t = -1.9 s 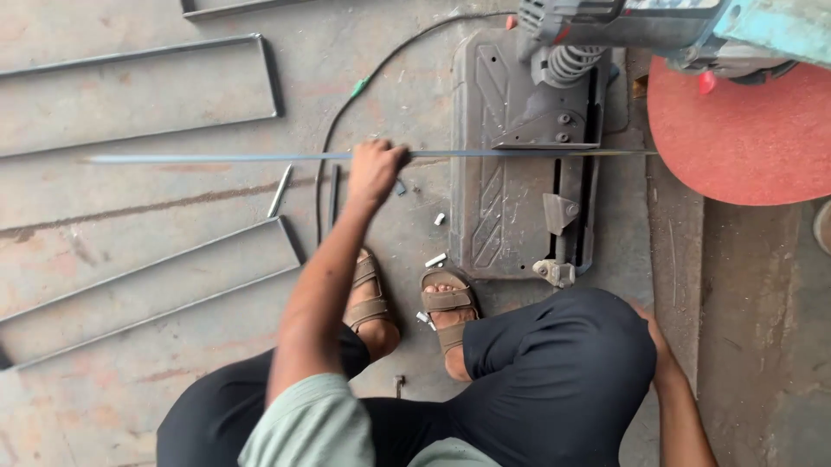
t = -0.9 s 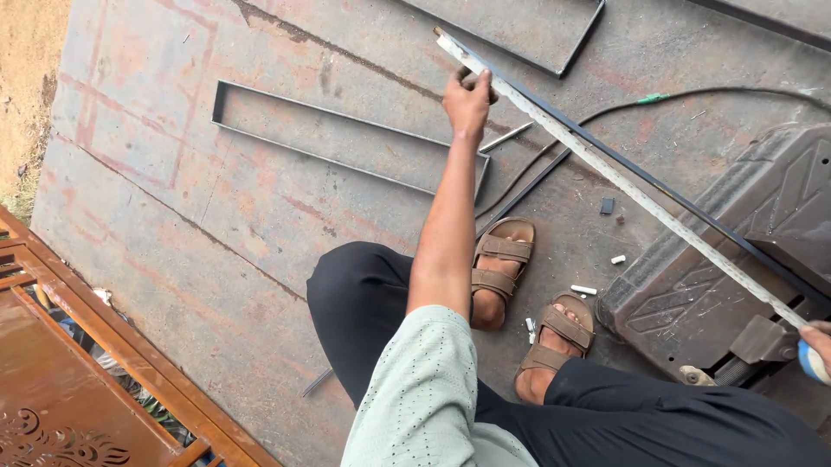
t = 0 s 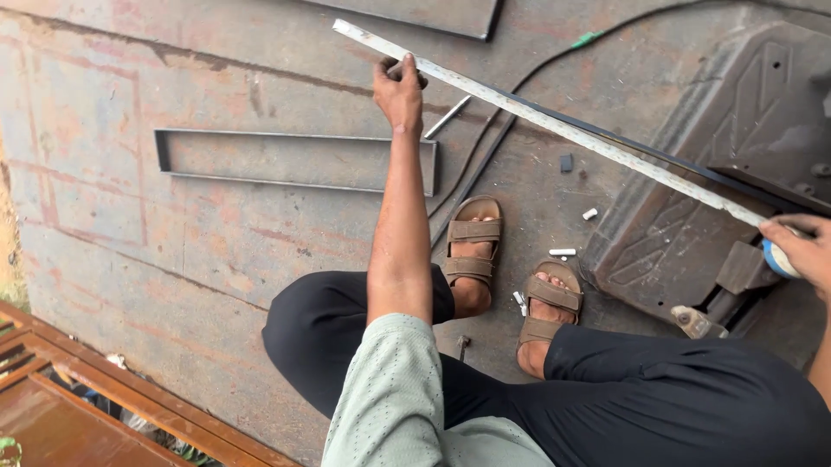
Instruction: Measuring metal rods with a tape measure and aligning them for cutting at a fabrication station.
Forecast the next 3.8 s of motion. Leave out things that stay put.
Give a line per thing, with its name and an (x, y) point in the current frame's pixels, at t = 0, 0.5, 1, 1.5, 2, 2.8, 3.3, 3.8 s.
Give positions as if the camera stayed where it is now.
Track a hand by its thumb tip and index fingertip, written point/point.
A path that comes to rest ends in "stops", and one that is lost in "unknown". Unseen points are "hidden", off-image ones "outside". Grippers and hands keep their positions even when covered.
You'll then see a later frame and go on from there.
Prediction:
long flat metal bar: (565, 121) (565, 121) (565, 121) (565, 121) (565, 121) (565, 121) (565, 121) (587, 148)
tape measure: (782, 256) (779, 243) (779, 238) (788, 260) (796, 264) (787, 260) (735, 311) (639, 289)
small white chalk piece: (590, 214) (578, 213) (607, 199) hidden hidden hidden hidden (634, 234)
left hand: (404, 55)/(396, 58) (569, 223)/(574, 209) (602, 204)/(615, 187) (594, 159)/(587, 154) (726, 216)/(743, 209) (725, 212)/(738, 207) (665, 215)/(673, 207) (561, 147)/(571, 116)
right hand: (761, 220)/(762, 223) (762, 227)/(779, 225) (745, 219)/(767, 221) (745, 230)/(764, 232) (743, 238)/(767, 243) (739, 236)/(762, 240) (687, 286)/(701, 273) (609, 268)/(627, 259)

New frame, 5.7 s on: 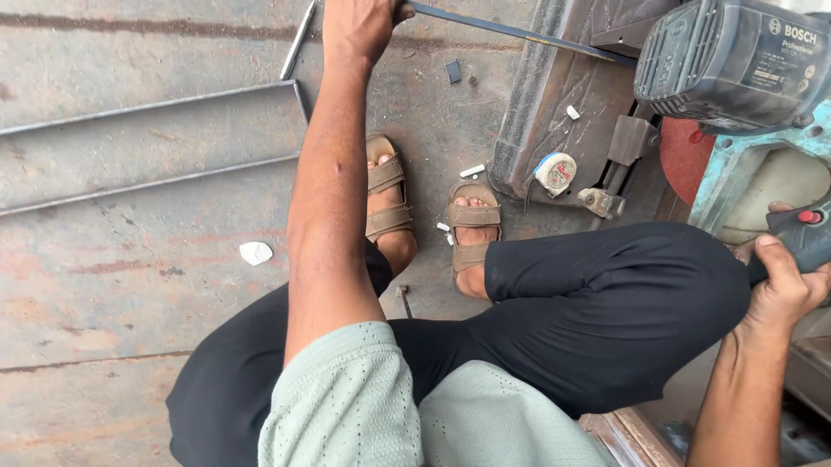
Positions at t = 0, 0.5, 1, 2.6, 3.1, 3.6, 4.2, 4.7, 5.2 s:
long flat metal bar: (435, 13) hidden hidden (435, 28) (439, 1) (589, 114) (698, 113) (700, 111) (726, 132)
Bosch chop saw with red disc: (740, 117) (736, 134) (716, 132) (731, 103) (712, 55) outside stops
right hand: (761, 244)/(777, 225) (743, 267)/(754, 248) (732, 262)/(746, 244) (722, 254)/(759, 231) (706, 224)/(709, 216) outside outside outside outside

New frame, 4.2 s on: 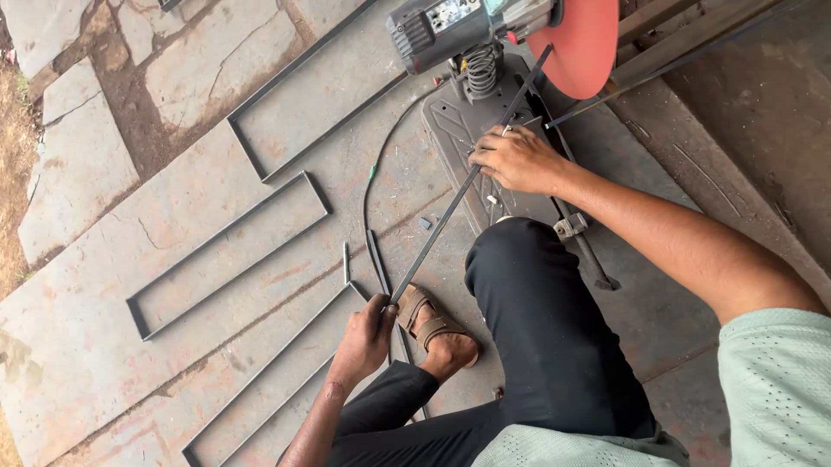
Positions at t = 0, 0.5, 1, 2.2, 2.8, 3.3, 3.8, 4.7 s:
long flat metal bar: (426, 249) (407, 253) (392, 261) (407, 142) (422, 272) (421, 268) (412, 275) (412, 275)
tape measure: (508, 283) (508, 283) (508, 283) (508, 283) (532, 264) (525, 261) (486, 234) (579, 193)
left hand: (393, 308)/(391, 307) (371, 308)/(366, 294) (362, 306)/(354, 290) (374, 217)/(372, 220) (409, 289)/(404, 291) (460, 270)/(451, 261) (498, 231)/(485, 222) (377, 262)/(369, 263)
right hand: (482, 173)/(474, 162) (483, 175)/(479, 160) (481, 168)/(480, 158) (454, 218)/(444, 206) (542, 264)/(540, 248) (519, 281)/(516, 247) (493, 247)/(482, 222) (624, 203)/(634, 201)

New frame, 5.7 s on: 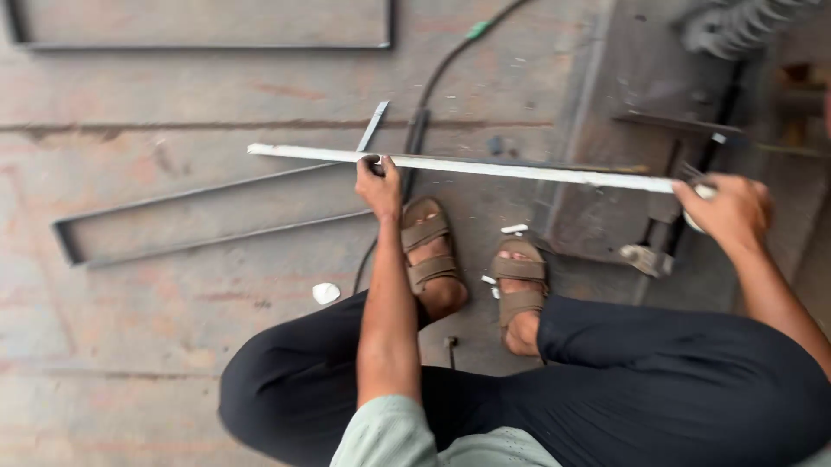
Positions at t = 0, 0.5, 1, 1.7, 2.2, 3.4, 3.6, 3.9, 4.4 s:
tape measure: (701, 205) (713, 214) (709, 219) (707, 219) (705, 221) (704, 223) (704, 222) (706, 222) (611, 283)
small white chalk piece: (588, 190) (592, 195) (605, 189) (625, 180) (622, 179) hidden hidden hidden hidden
left hand: (394, 157)/(384, 161) (572, 222)/(588, 203) (589, 223)/(593, 209) (611, 184)/(620, 179) (610, 184)/(620, 177) (611, 190)/(614, 187) (608, 179)/(614, 176) (622, 168)/(624, 161) (569, 206)/(572, 188)
right hand: (684, 191)/(702, 191) (688, 197)/(709, 195) (675, 208)/(696, 201) (673, 208)/(695, 203) (673, 209)/(694, 204) (672, 210)/(694, 205) (673, 210)/(695, 205) (674, 210)/(696, 205) (580, 271)/(589, 253)

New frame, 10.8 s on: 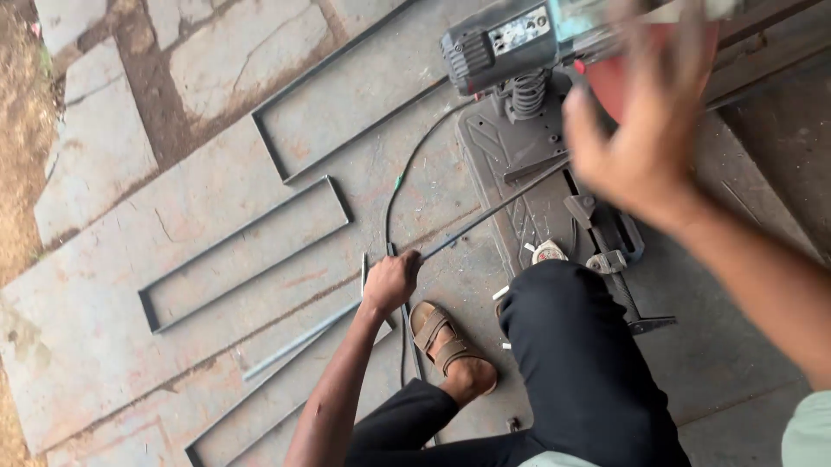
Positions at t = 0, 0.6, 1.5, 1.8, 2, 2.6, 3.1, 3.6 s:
long flat metal bar: (418, 262) (418, 247) (401, 245) (396, 236) (394, 237) (416, 273) (359, 302) (291, 271)
left hand: (421, 259)/(417, 262) (356, 316)/(356, 327) (332, 322)/(325, 316) (310, 314)/(307, 303) (304, 308)/(301, 304) (331, 340)/(333, 334) (350, 324)/(338, 313) (391, 357)/(362, 342)
right hand: (530, 143)/(536, 101) (489, 183)/(486, 169) (488, 171)/(488, 161) (484, 173)/(484, 163) (487, 173)/(491, 162) (524, 201)/(534, 200) (445, 277)/(457, 269) (353, 248)/(349, 245)

